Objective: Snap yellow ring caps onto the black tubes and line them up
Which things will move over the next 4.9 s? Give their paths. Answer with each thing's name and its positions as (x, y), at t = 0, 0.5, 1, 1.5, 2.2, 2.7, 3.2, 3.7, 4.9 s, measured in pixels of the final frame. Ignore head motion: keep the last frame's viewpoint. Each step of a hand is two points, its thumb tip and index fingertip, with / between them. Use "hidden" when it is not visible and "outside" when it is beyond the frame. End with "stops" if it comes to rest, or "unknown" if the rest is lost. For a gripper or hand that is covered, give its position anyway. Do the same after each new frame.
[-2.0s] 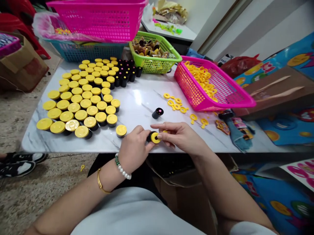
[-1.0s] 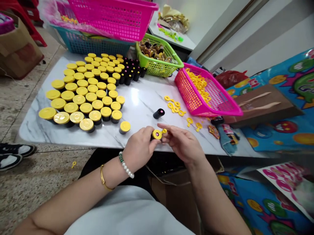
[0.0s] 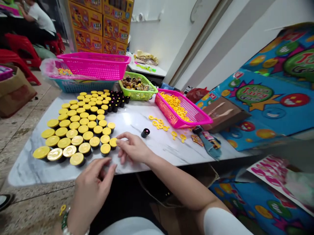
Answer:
black tube: (145, 133) (145, 133) (138, 153) (136, 158) (137, 159) (136, 159) (136, 158) (137, 162) (123, 139)
yellow ring cap: hidden hidden (146, 168) (141, 156) (141, 157) (141, 157) (140, 157) (140, 159) (124, 135)
left hand: (116, 166)/(115, 161) (150, 141)/(144, 127) (139, 156)/(138, 151) (138, 162)/(137, 157) (137, 163)/(136, 161) (137, 164)/(138, 161) (139, 158)/(140, 155) (141, 164)/(142, 156) (137, 166)/(135, 161)
right hand: (115, 142)/(118, 141) (153, 130)/(152, 127) (150, 174)/(143, 165) (141, 154)/(140, 152) (141, 153)/(141, 154) (139, 154)/(141, 154) (138, 154)/(142, 156) (147, 157)/(139, 153) (122, 131)/(123, 131)

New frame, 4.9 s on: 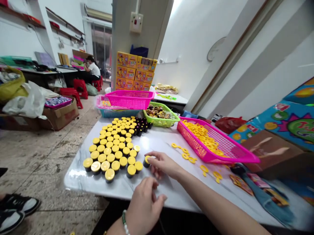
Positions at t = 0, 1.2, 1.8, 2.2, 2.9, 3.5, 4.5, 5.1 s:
bunch of black tubes: (141, 125) (144, 124) (142, 127) (142, 129) (144, 131) (147, 134) (150, 142) (155, 155)
right hand: (147, 155)/(147, 155) (141, 129)/(156, 122) (137, 137)/(155, 119) (138, 136)/(156, 120) (141, 138)/(158, 120) (142, 141)/(158, 123) (146, 151)/(157, 131) (153, 164)/(162, 141)

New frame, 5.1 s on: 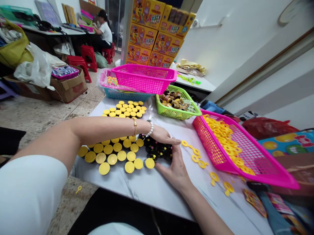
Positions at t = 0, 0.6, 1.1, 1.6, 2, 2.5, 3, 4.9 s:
black tube: (138, 167) (138, 167) (138, 167) (138, 167) (138, 167) (138, 167) (138, 167) (124, 171)
yellow ring cap: (138, 163) (138, 163) (138, 163) (138, 163) (138, 163) (138, 163) (138, 163) (125, 166)
black tube: (148, 164) (145, 163) (139, 166) (139, 166) (139, 166) (139, 166) (139, 166) hidden
yellow ring cap: (150, 163) (146, 160) (140, 163) (140, 163) (140, 163) (140, 163) (140, 163) hidden
bunch of yellow-capped tubes: (116, 144) (116, 144) (116, 144) (116, 144) (116, 144) (116, 144) (116, 144) (114, 135)
left hand: (181, 143)/(172, 142) (141, 126)/(140, 122) (156, 131)/(153, 121) (139, 123)/(143, 123) (140, 130)/(149, 124) (144, 136)/(146, 134) (152, 134)/(146, 137) (87, 147)/(80, 130)
right hand: (155, 159)/(171, 138) (148, 170)/(150, 157) (152, 179)/(150, 169) (154, 181)/(149, 173) (155, 182)/(149, 174) (153, 177)/(147, 173) (160, 189)/(154, 184) (110, 169)/(139, 152)

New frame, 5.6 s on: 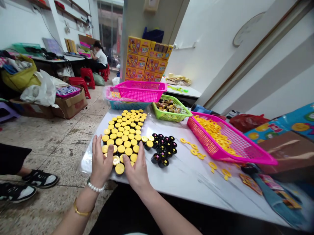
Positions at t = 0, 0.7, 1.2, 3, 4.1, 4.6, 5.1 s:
bunch of yellow-capped tubes: (125, 136) (126, 134) (125, 132) (126, 138) (125, 134) (128, 130) (126, 132)
left hand: (112, 143)/(103, 134) (111, 131)/(108, 124) (112, 117)/(115, 114) (130, 104)/(132, 109) (113, 148)/(104, 135) (111, 135)/(109, 130) (116, 155)/(106, 137)
right hand: (125, 154)/(141, 141) (109, 172)/(109, 153) (112, 166)/(112, 149) (123, 116)/(134, 112) (112, 166)/(126, 137) (107, 159)/(121, 136) (163, 172)/(169, 162)

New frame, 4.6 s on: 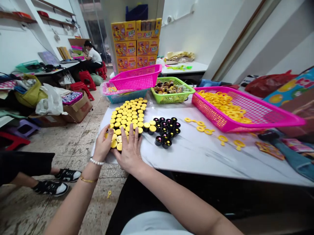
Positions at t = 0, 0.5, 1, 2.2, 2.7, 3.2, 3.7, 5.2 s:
black tube: (158, 140) (158, 140) (158, 140) (158, 164) (160, 165) (161, 163) (160, 165) (164, 166)
yellow ring cap: (223, 139) (223, 139) (223, 139) (162, 165) (163, 163) (164, 161) (163, 163) (167, 164)
left hand: (111, 128)/(110, 124) (114, 143)/(103, 129) (164, 145)/(159, 137) (162, 166)/(160, 159) (162, 167)/(159, 165) (162, 166)/(158, 165) (159, 168)/(157, 165) (164, 168)/(162, 169)
right hand: (113, 150)/(121, 128) (164, 152)/(168, 141) (182, 147)/(177, 142) (158, 158)/(164, 158) (157, 155)/(164, 158) (157, 154)/(165, 157) (157, 155)/(164, 158) (159, 156)/(168, 161)

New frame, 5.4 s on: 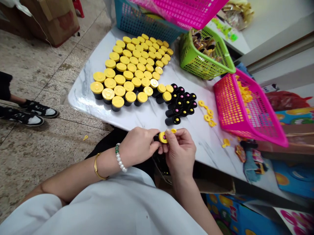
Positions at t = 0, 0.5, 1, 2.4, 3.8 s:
black tube: (157, 137) (157, 137) (158, 143) (156, 135) (153, 104)
yellow ring cap: (164, 137) (163, 136) (164, 143) (158, 133) (155, 100)
yellow ring cap: (211, 123) (211, 123) (211, 123) (211, 123) (182, 144)
left hand: (161, 143)/(160, 143) (169, 143)/(169, 144) (162, 148)/(162, 145) (162, 137)/(170, 132) (183, 127)/(171, 117)
right hand: (167, 130)/(172, 137) (169, 130)/(171, 136) (170, 136)/(169, 141) (155, 136)/(160, 144) (171, 153)/(186, 140)

